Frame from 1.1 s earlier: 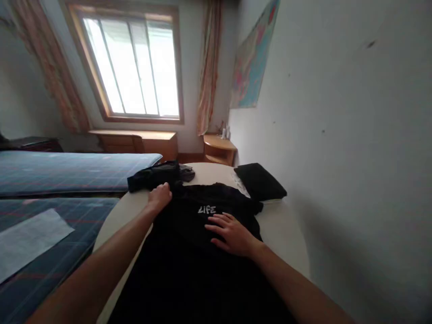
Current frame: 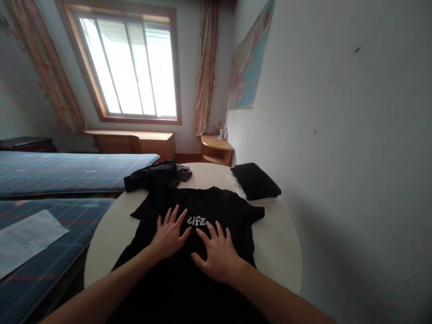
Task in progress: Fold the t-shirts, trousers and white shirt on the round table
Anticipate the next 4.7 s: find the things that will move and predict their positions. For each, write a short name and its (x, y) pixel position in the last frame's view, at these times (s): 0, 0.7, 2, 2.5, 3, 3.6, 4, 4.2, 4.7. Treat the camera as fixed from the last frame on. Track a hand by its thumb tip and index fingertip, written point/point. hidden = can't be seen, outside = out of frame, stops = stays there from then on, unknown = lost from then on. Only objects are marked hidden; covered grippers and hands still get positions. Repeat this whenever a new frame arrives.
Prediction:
black t-shirt with white and yellow print: (192, 257) (195, 250) (184, 253) stops
left hand: (188, 228)/(186, 211) (186, 190)/(184, 187) (175, 201)/(172, 193) (206, 208)/(204, 197) (206, 210)/(203, 200) (203, 208)/(199, 199) (211, 218)/(211, 205) (209, 214)/(210, 203) (204, 212)/(213, 204)
right hand: (191, 256)/(197, 230) (223, 205)/(225, 209) (213, 209)/(215, 200) (239, 205)/(240, 208) (224, 203)/(224, 195) (242, 204)/(239, 199) (245, 203)/(243, 193) (233, 202)/(228, 190) (221, 228)/(222, 219)

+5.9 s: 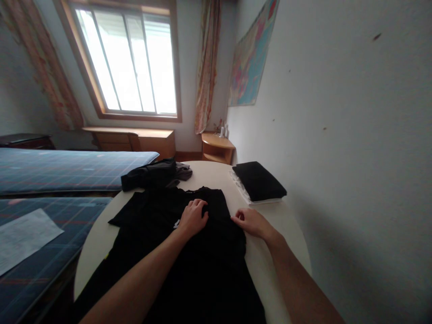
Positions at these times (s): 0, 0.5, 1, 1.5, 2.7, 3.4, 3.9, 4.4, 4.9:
black t-shirt with white and yellow print: (182, 256) (182, 250) (182, 248) (186, 249) (199, 245) (204, 247) stops
left hand: (206, 212)/(208, 205) (206, 211)/(208, 205) (191, 201)/(186, 194) (183, 196)/(181, 190) (188, 199)/(185, 191) (192, 203)/(190, 194) (193, 204)/(191, 196) stops
right hand: (233, 218)/(236, 222) (217, 189)/(223, 194) (223, 187)/(225, 185) (203, 197)/(212, 192) (211, 190)/(213, 186) (234, 211)/(228, 205) (245, 222)/(252, 225) (252, 218)/(254, 219) (248, 216)/(248, 216)

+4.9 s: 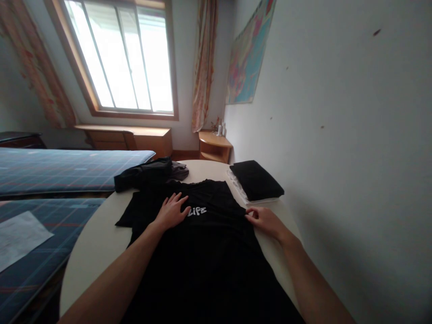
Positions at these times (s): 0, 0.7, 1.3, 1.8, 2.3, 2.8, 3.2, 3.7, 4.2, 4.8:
left hand: (189, 208)/(187, 196) (215, 245)/(224, 226) (221, 271)/(229, 267) (215, 269)/(227, 274) (214, 217)/(214, 208) (220, 201)/(219, 196) (227, 198)/(224, 192) (219, 192)/(218, 193) (206, 191)/(205, 184) (210, 192)/(204, 189)
right hand: (246, 216)/(246, 216) (249, 211)/(247, 211) (249, 209)/(245, 207) (249, 210)/(244, 207) (242, 206)/(242, 209) (234, 212)/(230, 204) (227, 228)/(219, 215) (228, 225)/(228, 222) (217, 221)/(215, 215) (213, 225)/(208, 220)

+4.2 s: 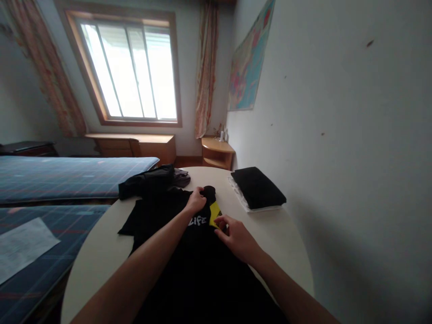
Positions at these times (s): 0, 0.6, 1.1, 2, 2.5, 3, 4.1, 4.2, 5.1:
black t-shirt with white and yellow print: (194, 257) (192, 257) (191, 255) (191, 248) (190, 248) (190, 249) (190, 252) stops
left hand: (207, 199)/(205, 191) (210, 200)/(205, 196) (206, 194)/(203, 188) (213, 191)/(214, 191) (205, 187)/(206, 186) (210, 186)/(208, 186) (204, 195)/(200, 197) (204, 195)/(200, 197) (200, 197)/(201, 196)
right hand: (216, 231)/(213, 225) (211, 235)/(207, 230) (212, 242)/(204, 230) (210, 249)/(203, 244) (211, 242)/(205, 239) (209, 247)/(203, 244) (211, 244)/(204, 239) (211, 243)/(205, 238) (211, 234)/(205, 229)

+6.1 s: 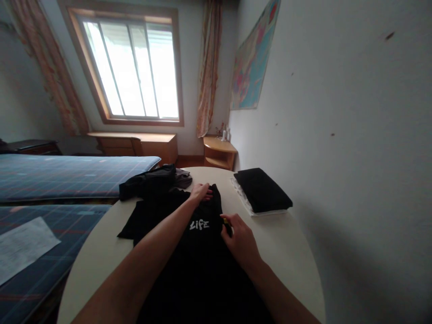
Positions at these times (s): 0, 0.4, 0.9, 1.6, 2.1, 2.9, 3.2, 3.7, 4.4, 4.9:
black t-shirt with white and yellow print: (195, 258) (195, 258) (194, 259) (191, 259) (190, 260) (191, 258) (190, 259) (188, 261) (197, 248) (196, 252)
left hand: (211, 185)/(209, 188) (218, 195)/(209, 188) (215, 187)/(214, 185) (197, 200)/(201, 189) (200, 200)/(201, 195) (214, 197)/(214, 184) (207, 199)/(207, 191) (183, 207)/(179, 199) (196, 193)/(196, 187) (194, 218)/(190, 204)
right hand: (226, 226)/(220, 217) (220, 234)/(211, 228) (223, 228)/(216, 223) (209, 247)/(200, 237) (206, 256)/(202, 236) (217, 233)/(217, 232) (212, 248)/(204, 240) (194, 245)/(199, 222) (201, 211)/(209, 199) (204, 207)/(207, 198)

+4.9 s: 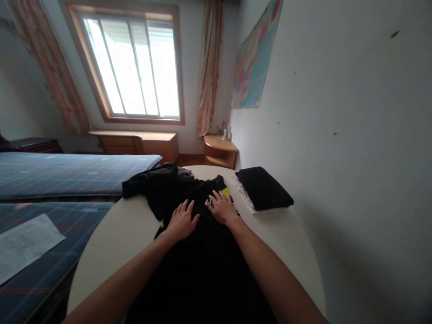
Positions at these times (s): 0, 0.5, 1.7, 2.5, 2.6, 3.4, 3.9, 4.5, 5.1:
black t-shirt with white and yellow print: (199, 248) (204, 262) (206, 269) (206, 269) (206, 271) (205, 275) (204, 280) (205, 274) (205, 280)
left hand: (197, 215)/(193, 202) (192, 221)/(193, 206) (193, 224)/(195, 209) (224, 233)/(229, 232) (223, 232)/(228, 232) (222, 233)/(227, 232) (223, 232)/(227, 231) (220, 228)/(224, 228) (225, 230)/(230, 228)
right hand: (206, 204)/(209, 196) (192, 306)/(191, 264) (238, 242)/(234, 241) (242, 265)/(242, 253) (245, 281)/(244, 267) outside/(260, 323) outside/(264, 308) (271, 276)/(266, 271) outside/(270, 307)

